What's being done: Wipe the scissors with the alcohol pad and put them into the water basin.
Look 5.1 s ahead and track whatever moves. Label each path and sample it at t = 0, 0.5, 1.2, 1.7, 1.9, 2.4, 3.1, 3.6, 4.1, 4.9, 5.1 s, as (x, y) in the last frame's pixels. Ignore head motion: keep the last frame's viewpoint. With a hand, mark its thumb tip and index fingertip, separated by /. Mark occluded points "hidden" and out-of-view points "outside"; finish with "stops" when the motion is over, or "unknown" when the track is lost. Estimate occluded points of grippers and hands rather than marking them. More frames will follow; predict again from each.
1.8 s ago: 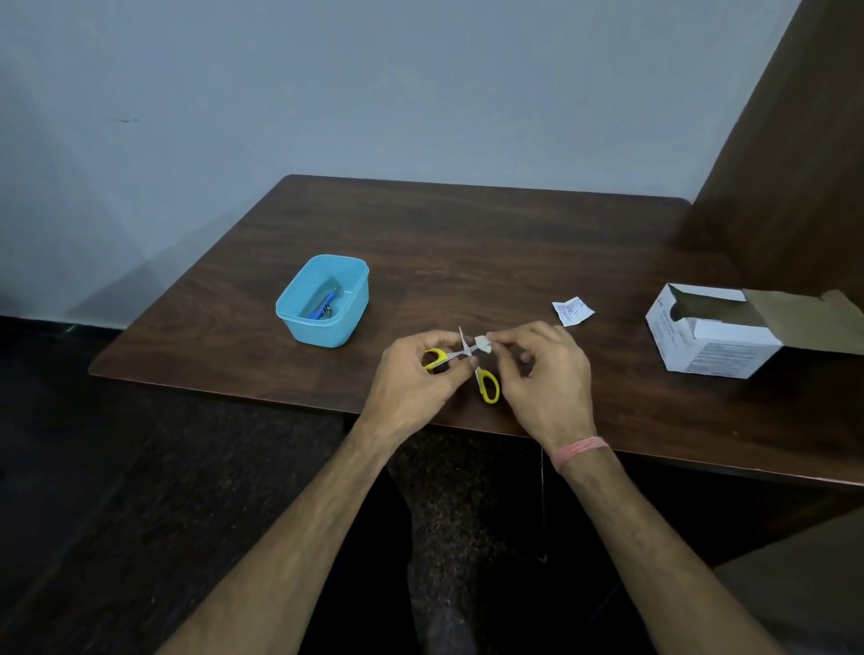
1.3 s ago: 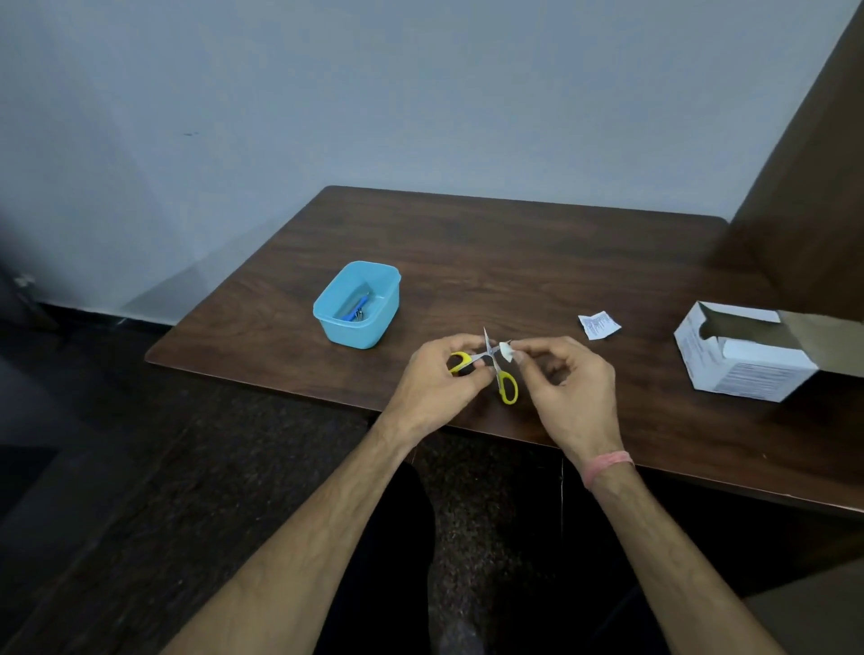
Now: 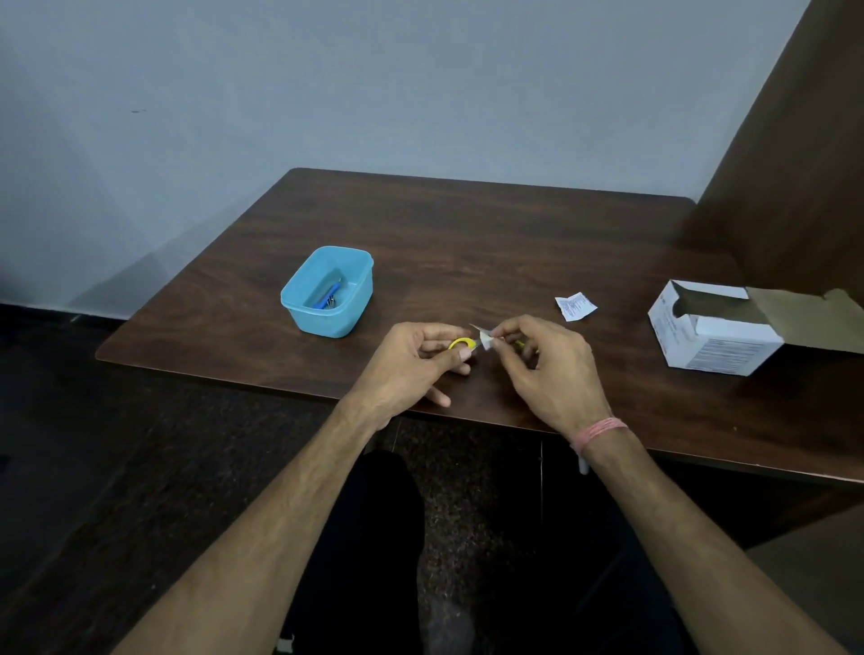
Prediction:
yellow-handled scissors: (478, 340) (474, 344) (479, 339) (481, 341) (479, 341) (478, 344) (488, 340) (473, 344) (470, 345) (497, 333) (479, 341)
right hand: (499, 346)/(497, 340) (489, 349)/(486, 337) (490, 354)/(488, 351) (490, 356)/(492, 354) (493, 357)/(494, 354) (492, 352)/(492, 349) (508, 337)/(509, 340) (487, 354)/(486, 347) (482, 356)/(479, 351) (477, 367)/(464, 357) (472, 360)/(468, 351)

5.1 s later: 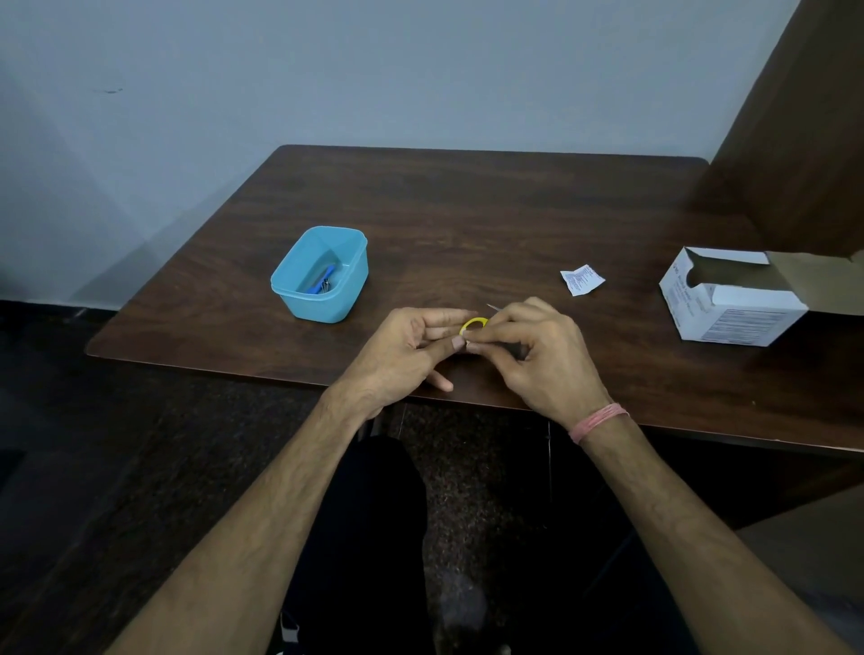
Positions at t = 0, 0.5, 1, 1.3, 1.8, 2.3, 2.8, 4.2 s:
yellow-handled scissors: (481, 321) (477, 325) (470, 336) (473, 339) (481, 316) (488, 307) (456, 303) (471, 316)
left hand: (460, 339)/(477, 310) (463, 340)/(471, 304) (466, 337)/(468, 303) (467, 337)/(465, 301) (457, 327)/(462, 301) (466, 326)/(476, 315) (482, 340)/(476, 308) (471, 333)/(481, 324)
right hand: (475, 341)/(469, 332) (487, 331)/(471, 334) (495, 333)/(476, 327) (490, 327)/(480, 324) (503, 312)/(501, 310) (492, 322)/(486, 318) (493, 320)/(495, 319) (489, 329)/(487, 323)

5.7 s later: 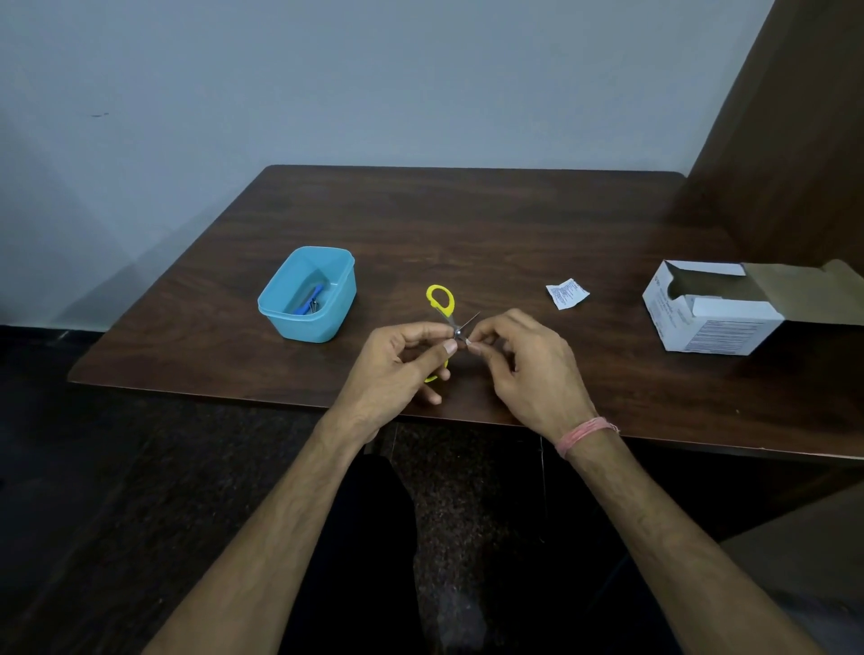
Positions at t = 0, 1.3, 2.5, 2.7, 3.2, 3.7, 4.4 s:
small white alcohol pad: (467, 343) (474, 329) (459, 347) (464, 344) (468, 342) (472, 339) (484, 322)
left hand: (451, 345)/(463, 336) (457, 351)/(466, 339) (444, 343)/(450, 328) (443, 341)/(448, 325) (445, 341)/(449, 327) (455, 338)/(457, 328) (442, 339)/(446, 327)
right hand: (479, 347)/(476, 344) (488, 334)/(484, 328) (470, 355)/(469, 350) (475, 354)/(474, 351) (474, 353)/(470, 352) (477, 346)/(473, 345) (491, 329)/(487, 332)

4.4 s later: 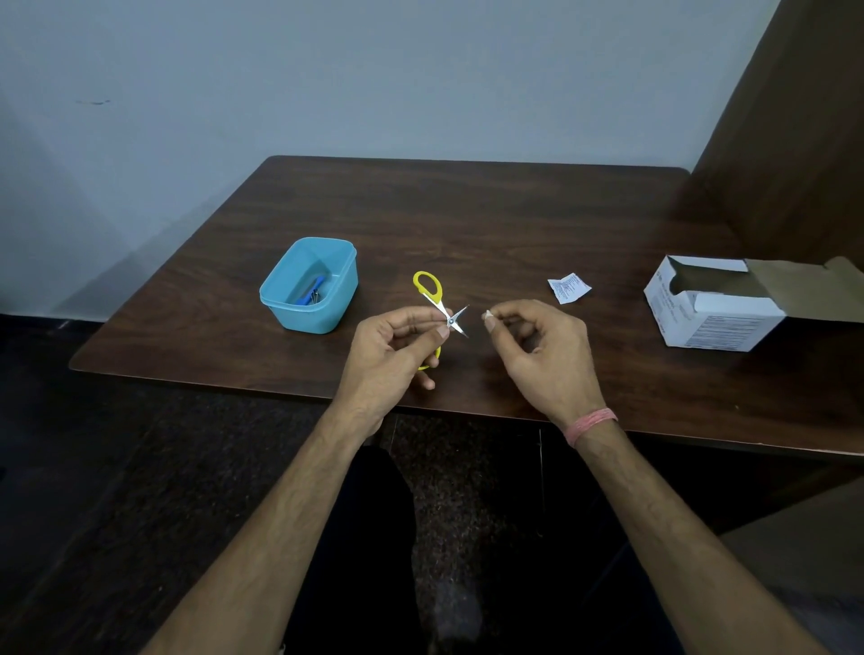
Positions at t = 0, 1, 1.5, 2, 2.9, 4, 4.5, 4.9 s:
small white alcohol pad: (486, 315) (472, 324) (484, 316) (474, 321) (470, 325) (464, 333) (483, 319) (467, 329)
left hand: (444, 332)/(448, 320) (455, 342)/(461, 330) (451, 342)/(459, 330) (453, 340)/(460, 328) (460, 349)/(461, 329) (453, 338)/(453, 310) stops
right hand: (493, 322)/(489, 325) (483, 330)/(480, 326) (491, 321)/(490, 320) (484, 328)/(481, 326) (484, 330)/(479, 328) (475, 341)/(474, 334) (488, 326)/(492, 328) (480, 336)/(478, 330)

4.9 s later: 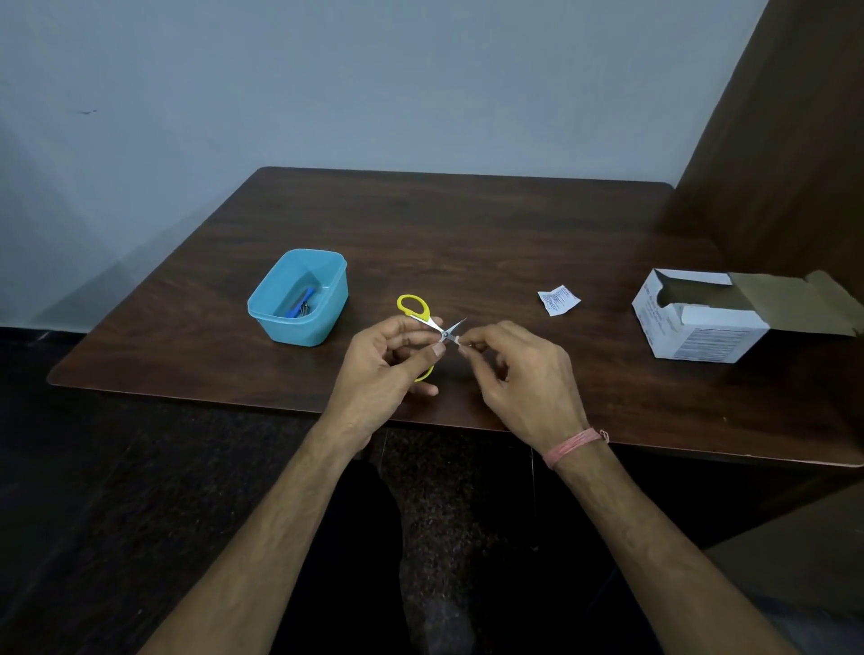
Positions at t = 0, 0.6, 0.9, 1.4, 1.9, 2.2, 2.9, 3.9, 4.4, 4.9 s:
small white alcohol pad: (458, 342) (467, 331) (477, 323) (456, 339) (448, 349) (448, 351) (450, 344) (445, 349) (459, 337) (454, 334)
left hand: (437, 350)/(439, 332) (446, 356)/(450, 336) (446, 355)/(451, 339) (446, 358)/(449, 334) (444, 358)/(451, 331) (445, 361)/(452, 335) (448, 362)/(455, 328) (446, 363)/(454, 335) stops
right hand: (471, 349)/(468, 343) (476, 341)/(470, 335) (491, 331)/(486, 326) (474, 345)/(465, 338) (468, 353)/(456, 348) (467, 355)/(455, 349) (469, 348)/(463, 344) (467, 355)/(455, 346) (477, 345)/(472, 341) (467, 346)/(463, 339)

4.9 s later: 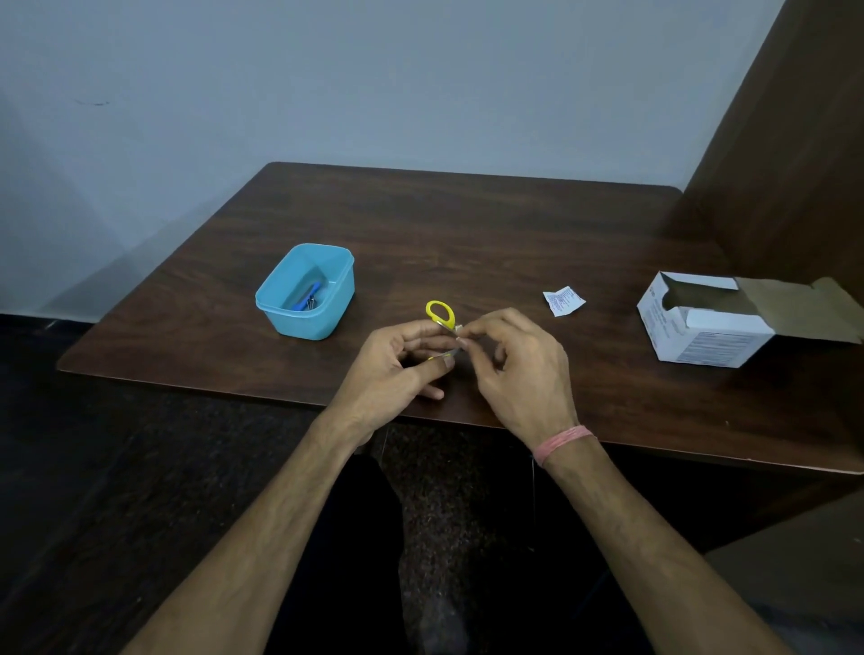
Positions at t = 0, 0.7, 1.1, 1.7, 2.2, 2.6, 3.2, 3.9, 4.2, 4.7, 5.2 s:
yellow-handled scissors: (451, 327) (451, 324) (448, 321) (427, 314) (442, 298) (447, 319) (449, 325) (454, 322) (455, 324) (449, 327) (453, 336)
small white alcohol pad: (458, 331) (458, 327) (457, 321) (452, 325) (448, 328) (445, 330) (451, 335) (454, 331) (454, 335) (452, 336) (447, 315)
left hand: (450, 356)/(460, 332) (452, 360)/(456, 318) (450, 356)/(459, 319) (447, 356)/(454, 332) (446, 360)/(450, 329) (450, 363)/(445, 309) (456, 366)/(448, 315) (451, 359)/(442, 308) (454, 359)/(438, 298) (450, 361)/(438, 290) (447, 363)/(438, 291)
right hand: (471, 342)/(467, 335) (465, 337)/(462, 330) (464, 333)/(462, 331) (445, 320)/(442, 321) (460, 319)/(450, 316) (458, 332)/(455, 327) (460, 339)/(456, 335) (463, 334)/(455, 326) (462, 340)/(456, 333) (461, 340)/(455, 331) (460, 321)/(453, 318)

